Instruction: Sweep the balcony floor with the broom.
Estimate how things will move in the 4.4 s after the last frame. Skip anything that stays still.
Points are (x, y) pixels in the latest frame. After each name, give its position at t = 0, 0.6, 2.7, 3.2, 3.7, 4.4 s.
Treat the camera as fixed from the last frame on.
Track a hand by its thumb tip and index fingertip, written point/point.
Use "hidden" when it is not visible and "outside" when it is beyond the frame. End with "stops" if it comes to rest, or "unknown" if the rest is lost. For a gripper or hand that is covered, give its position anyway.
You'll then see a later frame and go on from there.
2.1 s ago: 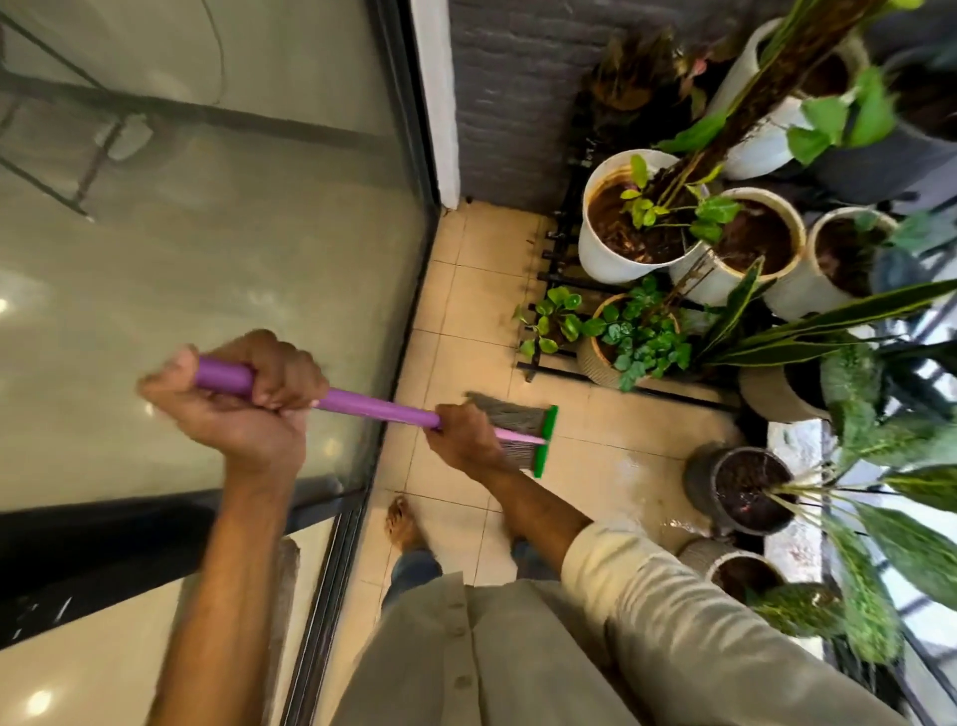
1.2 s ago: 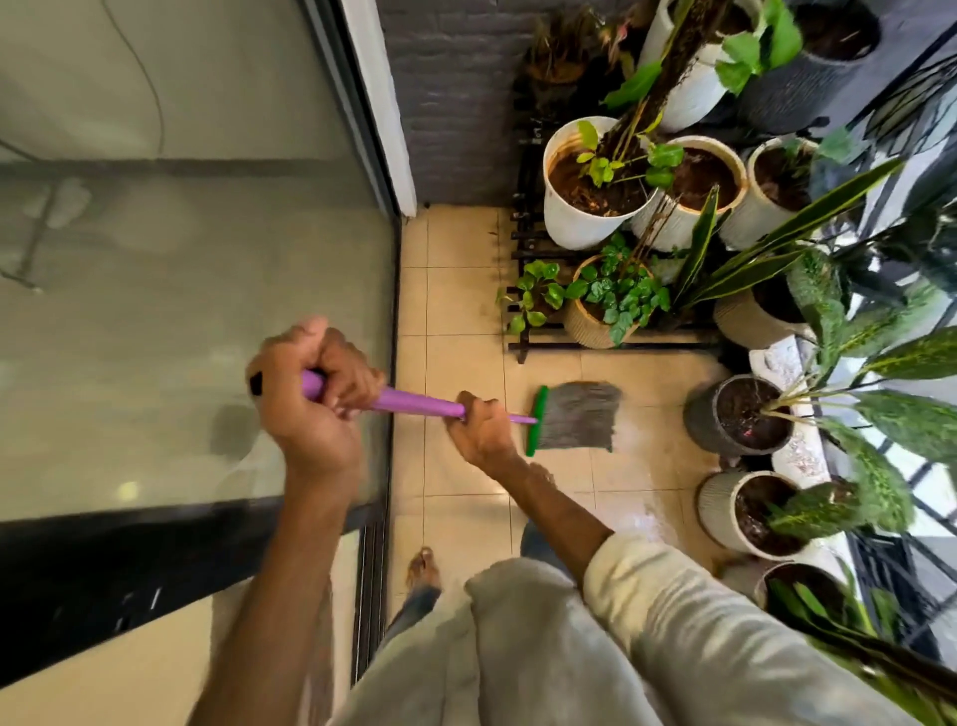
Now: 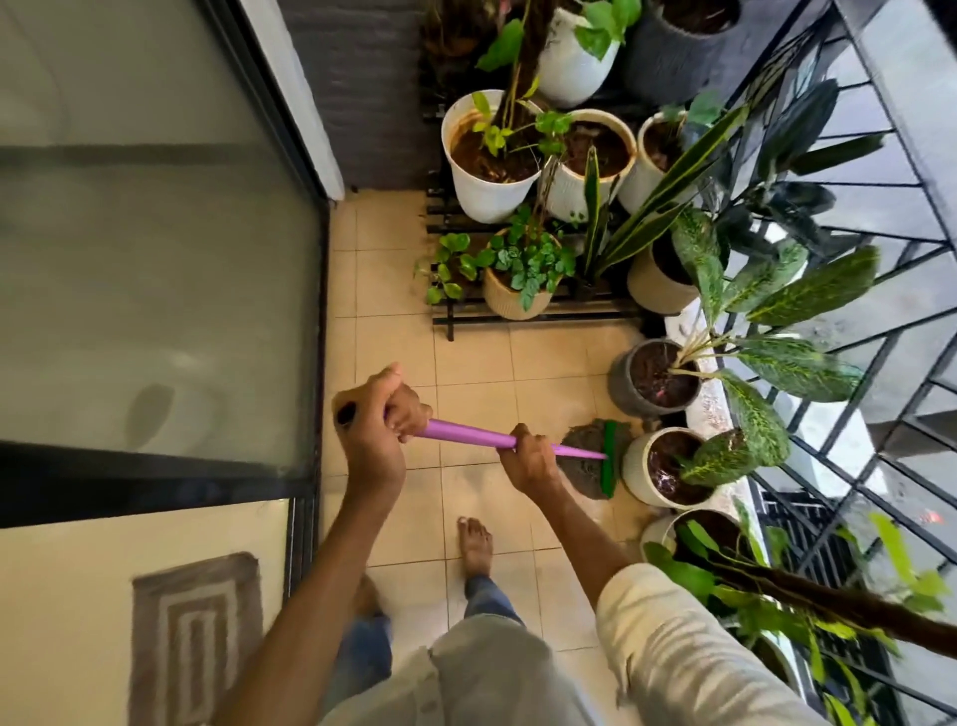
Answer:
purple-handled mop with green and grey head: (505, 442) (139, 500) (242, 573) (493, 664) outside outside
left hand: (395, 369)/(391, 425) outside unknown
right hand: (501, 444)/(507, 440) (194, 490)/(205, 484) (238, 587)/(253, 576) (517, 622)/(522, 617) outside/(288, 710) outside

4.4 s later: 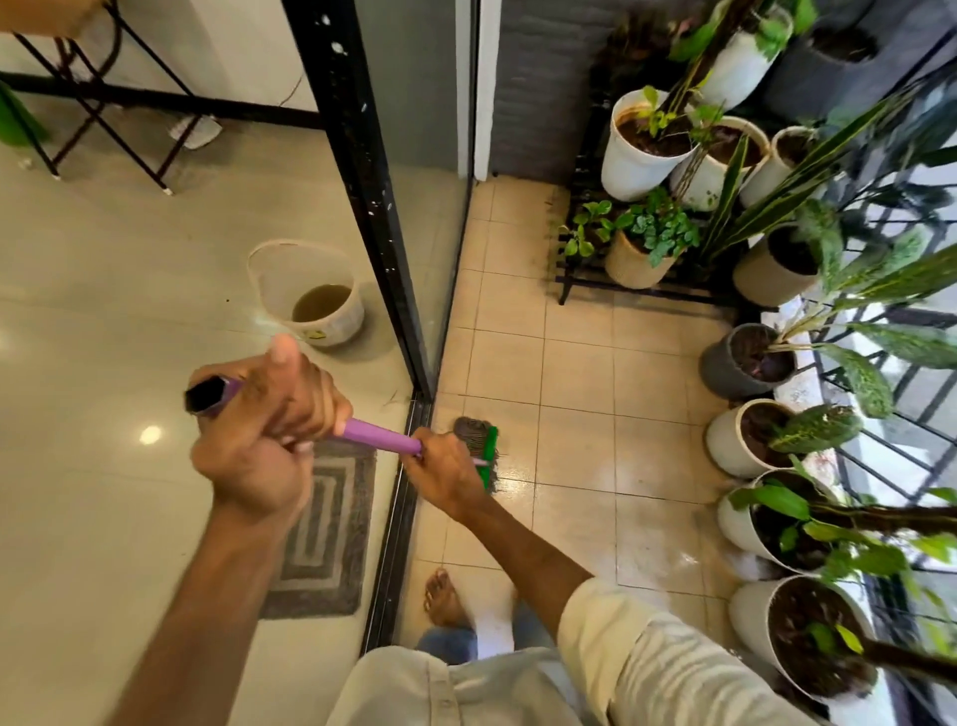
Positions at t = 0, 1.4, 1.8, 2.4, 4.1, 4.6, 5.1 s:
purple-handled mop with green and grey head: (408, 445) (398, 469) (444, 472) (710, 478) (777, 213) (834, 60) (880, 101)
left hand: (316, 334)/(316, 420) (373, 383)/(375, 449) (405, 387)/(401, 443) (717, 412)/(687, 451) (879, 83)/(829, 83) outside outside
right hand: (414, 451)/(422, 450) (393, 480)/(386, 480) (443, 478)/(443, 471) (694, 481)/(691, 480) (734, 277)/(730, 285) (768, 144)/(766, 152) (809, 177)/(804, 194)

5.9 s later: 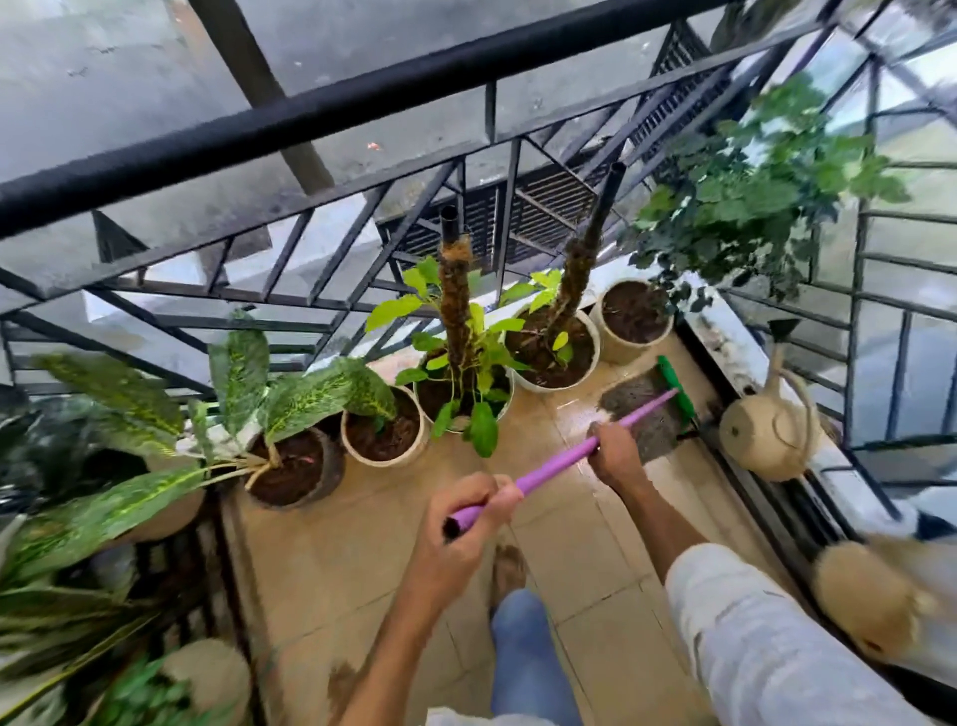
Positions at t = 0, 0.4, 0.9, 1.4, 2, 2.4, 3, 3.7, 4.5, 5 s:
purple-handled mop with green and grey head: (583, 449) (444, 532) outside outside (723, 694) (611, 582) (339, 542) outside outside outside
left hand: (505, 481)/(506, 519) (318, 618)/(300, 681) outside outside (648, 659)/(635, 681) (541, 547)/(515, 611) (99, 549)/(42, 608) (600, 708)/outside unknown
right hand: (600, 448)/(600, 448) (467, 514)/(474, 512) outside/(118, 712) (229, 665)/(248, 652) (709, 684)/(705, 678) (600, 571)/(603, 563) (379, 517)/(395, 501) outside/(643, 715) (438, 629)/(448, 616) outside

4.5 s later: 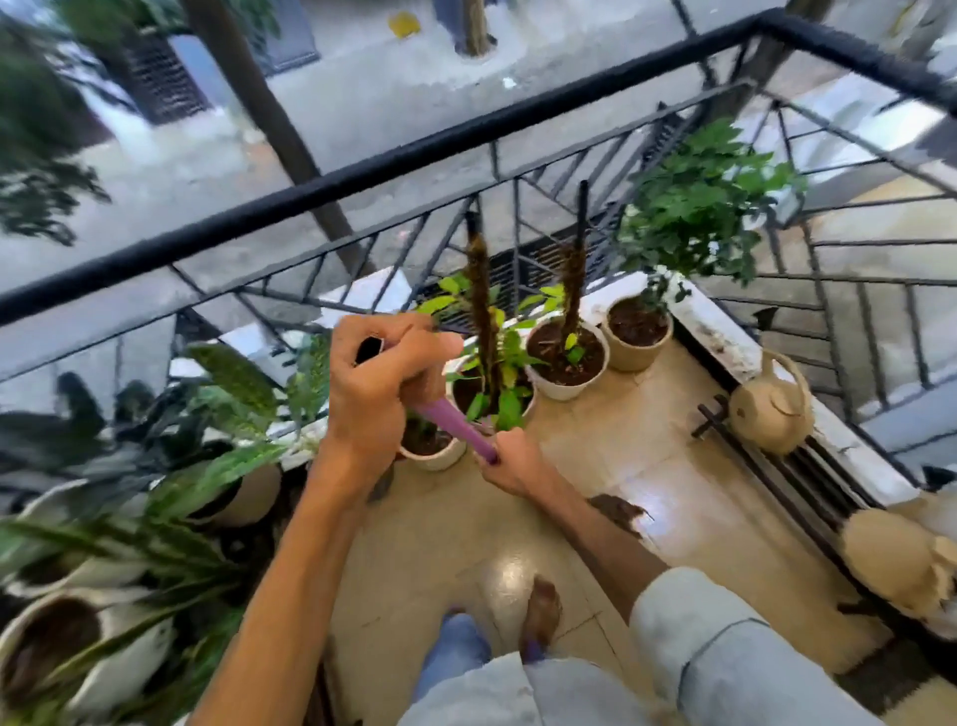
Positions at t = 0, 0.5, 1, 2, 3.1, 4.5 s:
purple-handled mop with green and grey head: (484, 449) (207, 592) (248, 563) (592, 295) (566, 296) (563, 339)
right hand: (473, 459)/(479, 461) (221, 606)/(227, 602) (294, 558)/(303, 563) (595, 329)/(589, 329) (562, 336)/(559, 338) (576, 361)/(566, 357)

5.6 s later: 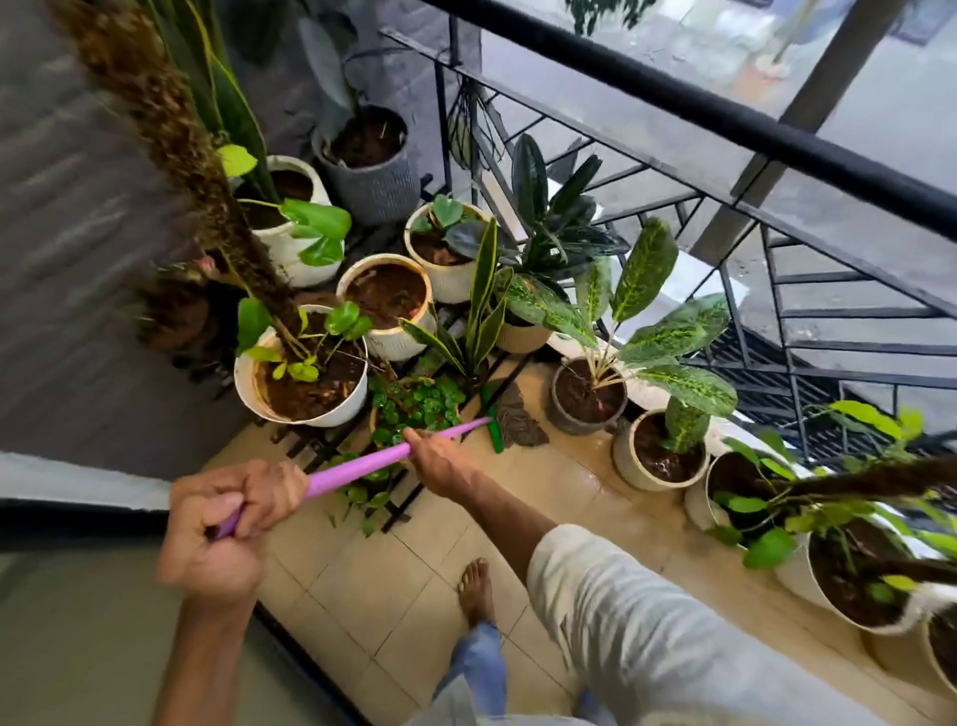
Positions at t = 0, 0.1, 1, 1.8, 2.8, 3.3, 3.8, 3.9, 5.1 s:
purple-handled mop with green and grey head: (401, 451) (400, 460) (700, 633) outside outside outside outside outside outside
left hand: (259, 498)/(239, 519) (258, 513)/(233, 545) outside outside outside outside outside outside outside
right hand: (422, 452)/(420, 431) (422, 458)/(420, 439) (654, 585)/(639, 563) outside outside outside outside outside (469, 710)/(461, 685)

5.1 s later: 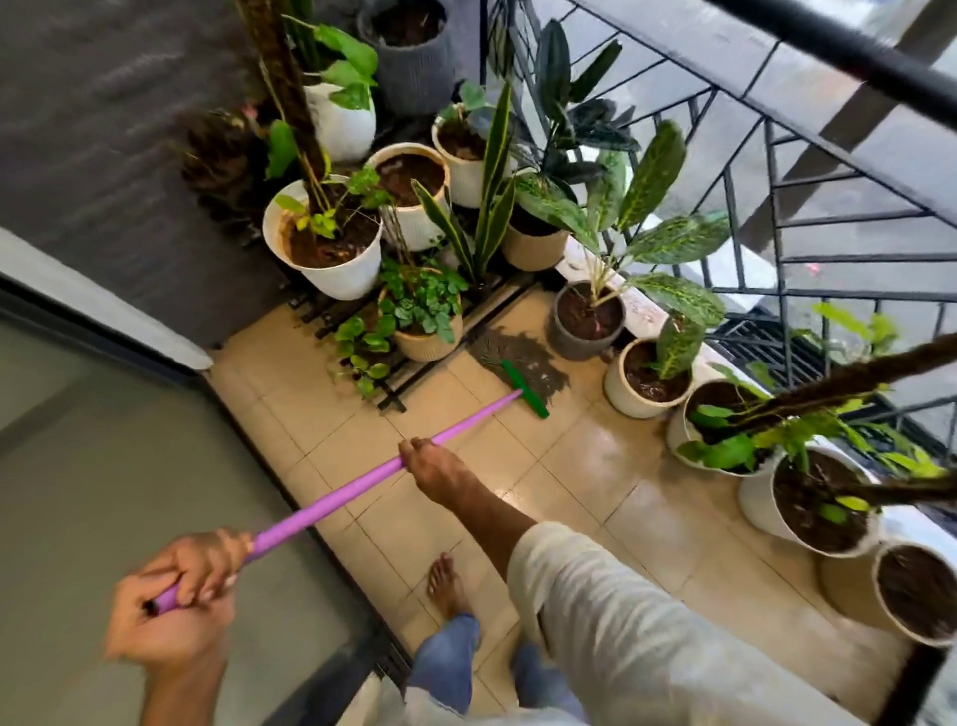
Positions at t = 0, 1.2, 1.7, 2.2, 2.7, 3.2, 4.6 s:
purple-handled mop with green and grey head: (393, 466) (698, 534) (398, 372) (432, 465) (595, 587) (525, 353) (124, 661)
left hand: (186, 563)/(178, 576) (650, 449)/(624, 474) unknown
right hand: (418, 454)/(416, 446) (669, 527)/(664, 522) (394, 383)/(399, 383) (432, 473)/(435, 480) (596, 601)/(599, 604) (521, 367)/(522, 382) (191, 625)/(209, 626)

